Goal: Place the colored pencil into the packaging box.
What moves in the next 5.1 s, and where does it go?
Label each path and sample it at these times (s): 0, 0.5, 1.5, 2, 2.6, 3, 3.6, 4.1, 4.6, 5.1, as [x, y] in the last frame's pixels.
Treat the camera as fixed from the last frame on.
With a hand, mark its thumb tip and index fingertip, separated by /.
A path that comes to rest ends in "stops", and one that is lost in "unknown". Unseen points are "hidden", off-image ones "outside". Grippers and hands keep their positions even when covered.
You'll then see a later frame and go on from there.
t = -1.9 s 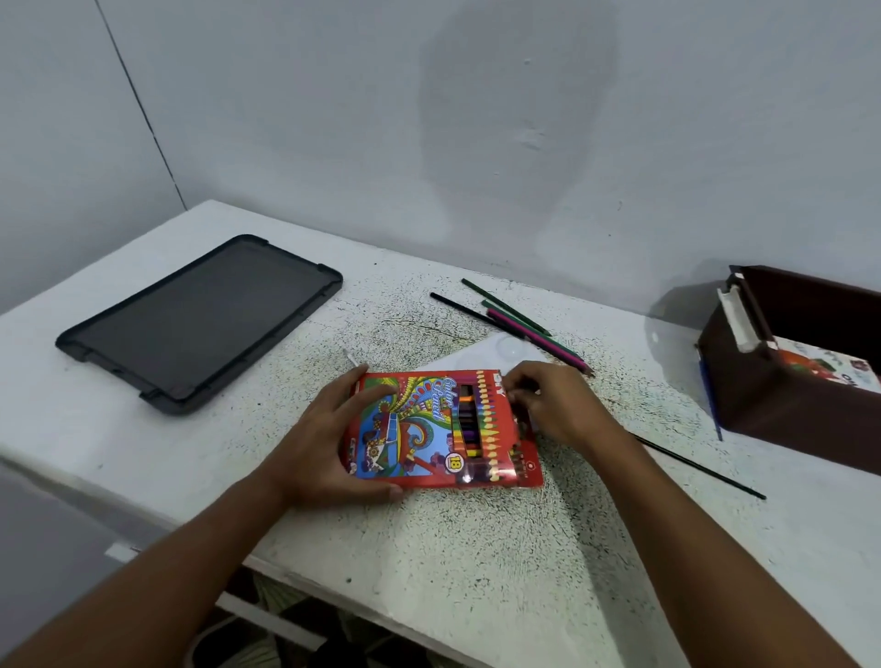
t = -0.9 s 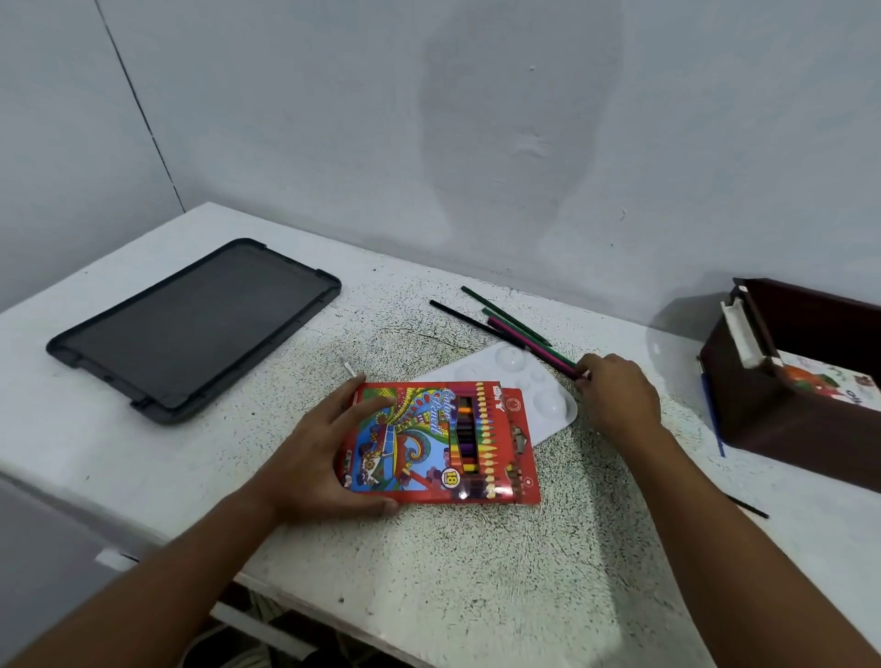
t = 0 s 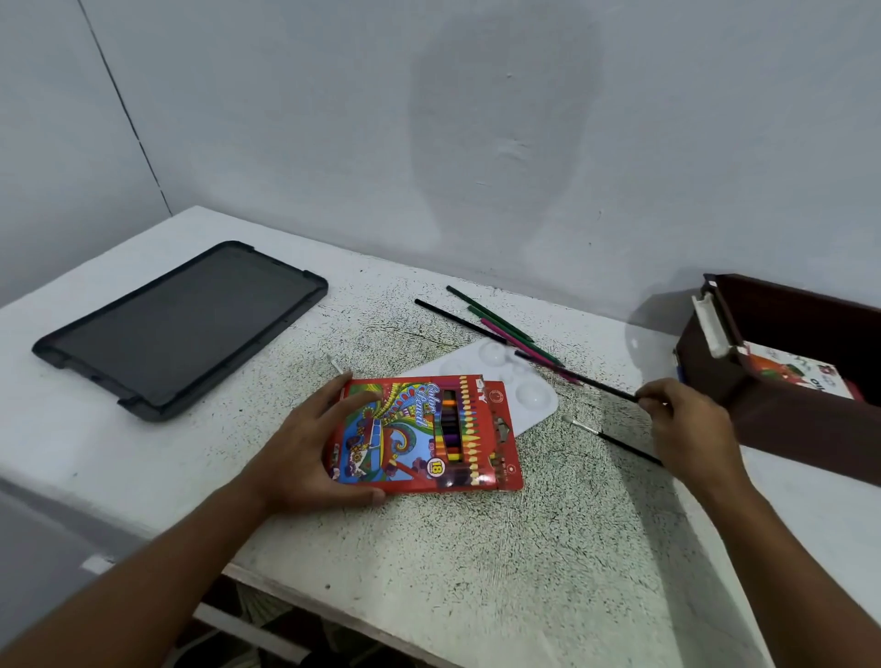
dark purple pencil: [578, 377] [520, 399] hidden hidden hidden hidden hidden hidden hidden hidden
black pencil: [463, 322] [463, 322] [456, 318] [445, 328] [546, 390] [506, 393] hidden hidden hidden hidden
pink pencil: [526, 350] [526, 350] [526, 350] [526, 350] [526, 350] [526, 350] [526, 350] [528, 352] [550, 390] [554, 406]
right hand: [647, 400]/[637, 398] [551, 395]/[536, 392] [498, 335]/[488, 327] [490, 330]/[488, 325] [603, 394]/[593, 393] [542, 396]/[513, 385] [547, 363]/[535, 352] [578, 378]/[573, 374] [618, 406]/[608, 404] [622, 416]/[610, 413]

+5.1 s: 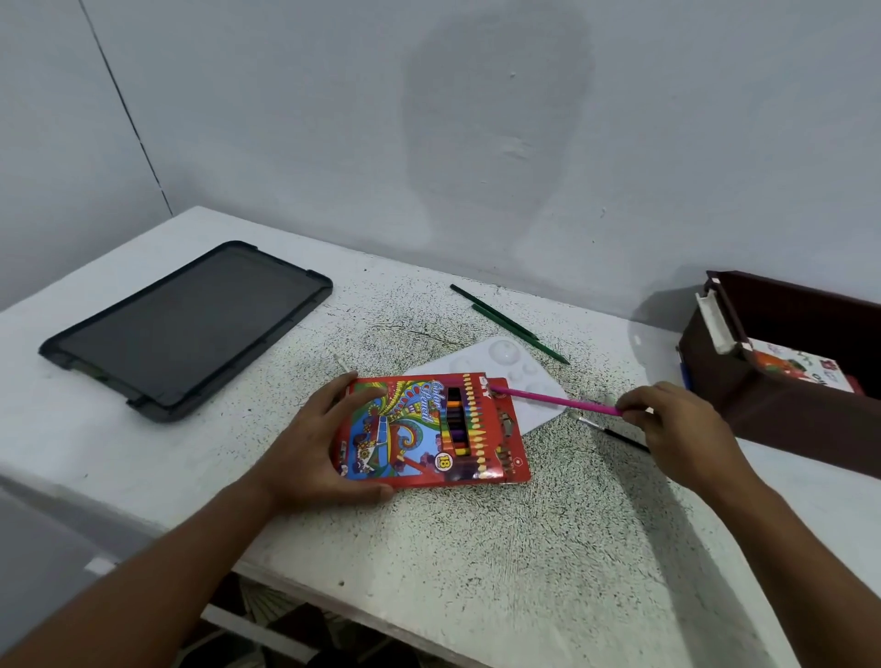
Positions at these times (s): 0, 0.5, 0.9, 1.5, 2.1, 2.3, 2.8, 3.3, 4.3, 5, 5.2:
pink pencil: [562, 402] [503, 386] hidden hidden hidden hidden hidden hidden hidden hidden hidden
green pencil: [520, 335] [520, 335] [520, 335] [518, 332] [546, 374] [560, 393] [549, 383] [512, 379] hidden hidden hidden
dark green pencil: [494, 311] [494, 311] [494, 311] [494, 311] [494, 311] [494, 311] [494, 311] [494, 311] [494, 313] [565, 419] [546, 416]
right hand: [627, 412]/[616, 409] [520, 381]/[507, 383] [500, 379]/[487, 381] [558, 356]/[557, 344] [607, 392]/[596, 386] [625, 405]/[613, 401] [617, 389]/[602, 387] [535, 376]/[520, 372] [533, 337]/[531, 335] [627, 437]/[613, 429] [592, 420]/[578, 412]

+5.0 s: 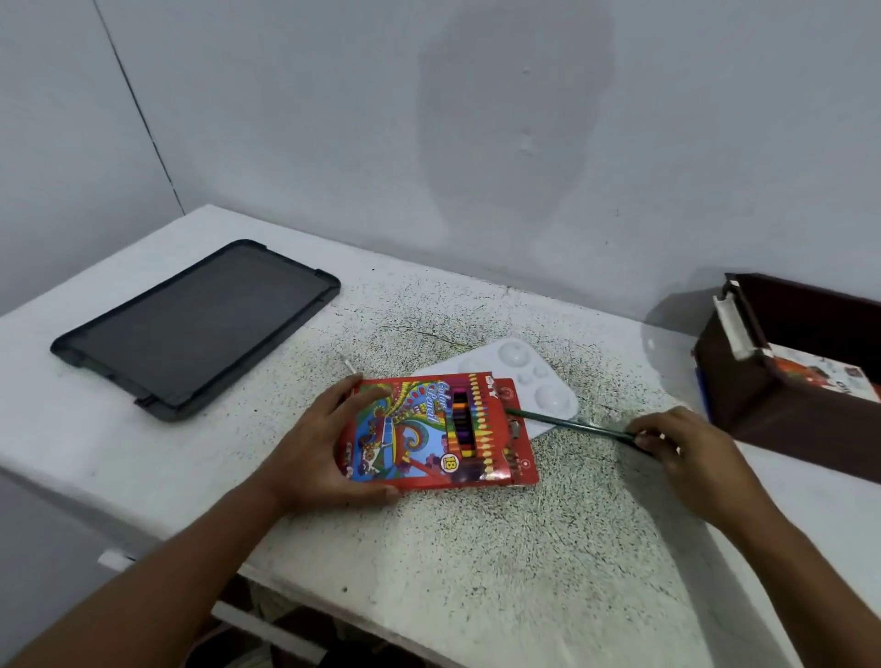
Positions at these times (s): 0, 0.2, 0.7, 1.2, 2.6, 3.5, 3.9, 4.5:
red colored pencil box: [436, 431] [434, 431] [435, 433] [427, 449] [648, 448] [678, 462] [665, 459] [660, 447]
dark green pencil: [575, 426] [556, 422] hidden hidden hidden hidden hidden hidden
left hand: [395, 494]/[388, 387] [393, 496]/[387, 388] [393, 492]/[389, 393] [441, 419]/[447, 372] [654, 461]/[638, 416] [715, 465]/[700, 433] [687, 447]/[684, 421] [664, 481]/[649, 431]
right hand: [640, 444]/[625, 436] [603, 427]/[589, 417] [517, 398]/[501, 391] [498, 393]/[491, 387] [714, 451]/[742, 391] [760, 484]/[762, 417] [739, 462]/[757, 414] [725, 464]/[740, 417]

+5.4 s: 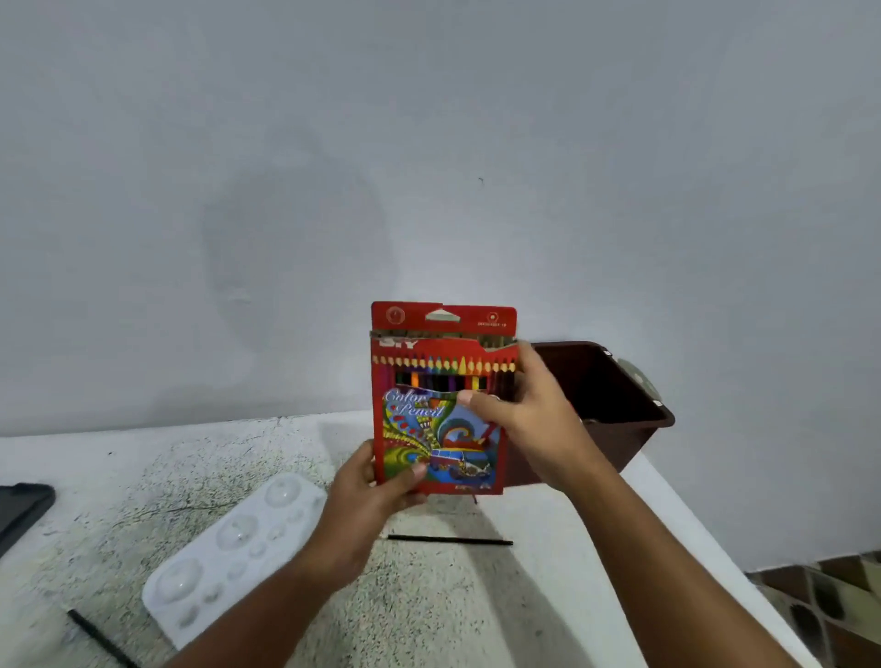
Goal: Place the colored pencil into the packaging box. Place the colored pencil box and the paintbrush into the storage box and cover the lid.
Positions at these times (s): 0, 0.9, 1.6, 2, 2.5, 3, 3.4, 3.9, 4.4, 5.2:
red colored pencil box: [442, 398] [538, 388] [529, 415] [523, 415] [512, 424] stops
black paintbrush: [438, 540] [438, 540] [438, 540] [438, 540] [401, 521] [240, 507] [176, 534] [160, 567] [214, 493] [326, 421]
dark green paintbrush: [99, 638] [99, 638] [99, 638] [99, 638] [99, 638] [99, 638] [99, 638] [129, 655] [202, 525] [336, 424]
blue paintbrush: [453, 467] [453, 467] [453, 467] [453, 467] [453, 467] [453, 467] [392, 452] [393, 451] [367, 466] [482, 386]
brown storage box: [585, 406] [585, 406] [585, 406] [585, 406] [553, 411] [531, 422] stops
left hand: [423, 469]/[412, 446] [511, 397]/[503, 361] [493, 402]/[492, 389] [419, 499]/[421, 488] [345, 538]/[359, 532] [197, 527]/[210, 529] [120, 587]/[144, 583] [114, 647]/[126, 635] [172, 533]/[192, 540] [290, 450]/[315, 440]
right hand: [461, 391]/[476, 348] [586, 396]/[596, 383] [567, 420]/[585, 413] [567, 417]/[590, 395] [445, 406]/[464, 414] [418, 418]/[435, 410] [392, 481]/[399, 468] [394, 484]/[400, 471] [380, 492]/[381, 489] [527, 385]/[510, 372]

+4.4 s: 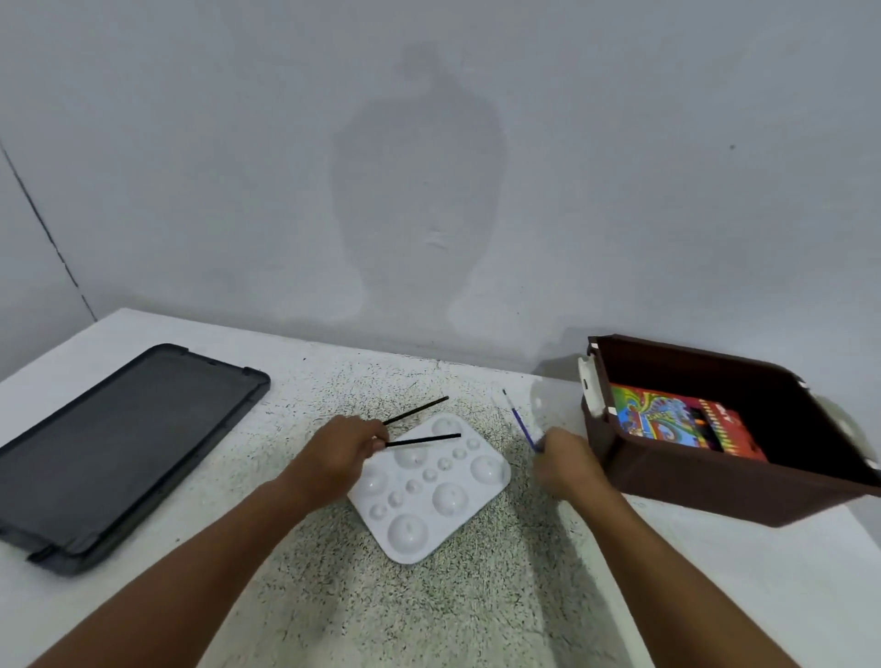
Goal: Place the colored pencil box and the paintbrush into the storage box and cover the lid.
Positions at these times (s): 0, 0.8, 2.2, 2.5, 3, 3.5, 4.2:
black paintbrush: [402, 416] [508, 375] hidden hidden hidden hidden hidden
dark green paintbrush: [409, 442] [532, 382] hidden hidden hidden hidden hidden
blue paintbrush: [523, 427] [642, 378] hidden hidden hidden hidden hidden
white paint palette: [427, 486] [427, 486] [427, 486] [427, 486] [437, 485] [383, 348] [591, 426]
brown storage box: [723, 431] [723, 431] [620, 434] [621, 433] [624, 435] [608, 444] [589, 443]
left hand: [377, 442]/[388, 452] [477, 395]/[498, 392] [582, 369]/[596, 357] [480, 340]/[501, 334] [458, 543]/[448, 438] [413, 385]/[395, 316] [561, 475]/[614, 426]
right hand: [544, 456]/[541, 453] [720, 389]/[697, 370] [725, 425]/[728, 393] [728, 424]/[737, 392] [719, 427]/[727, 392] [699, 426]/[705, 391] [693, 414]/[692, 425]

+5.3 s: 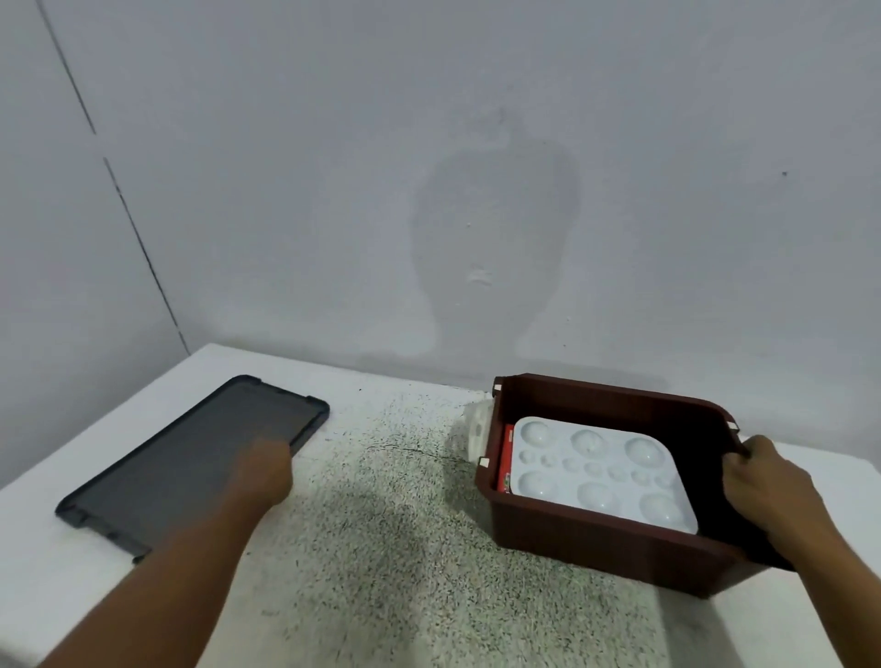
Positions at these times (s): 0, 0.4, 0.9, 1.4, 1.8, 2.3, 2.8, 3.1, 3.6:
brown storage box: [617, 485] [595, 487] [593, 489] [734, 519] [734, 519] [734, 519] [734, 519] [750, 538] [752, 523]
dark gray plastic lid: [193, 466] [190, 462] [322, 342] [753, 176] [830, 198] [652, 452] stops
left hand: [279, 452]/[282, 448] [279, 454]/[279, 450] [350, 332]/[362, 302] [584, 206]/[599, 178] [516, 236]/[516, 257] [480, 413]/[470, 421] [486, 436]/[462, 417] [476, 426]/[471, 419] [534, 414]/[513, 430]
right hand: [738, 456]/[744, 466] [725, 463]/[728, 471] [717, 463]/[716, 466] [743, 264]/[757, 250] [829, 247]/[869, 222] [717, 450]/[719, 435] [718, 457]/[735, 440] [739, 465]/[730, 459] [700, 463]/[704, 459]

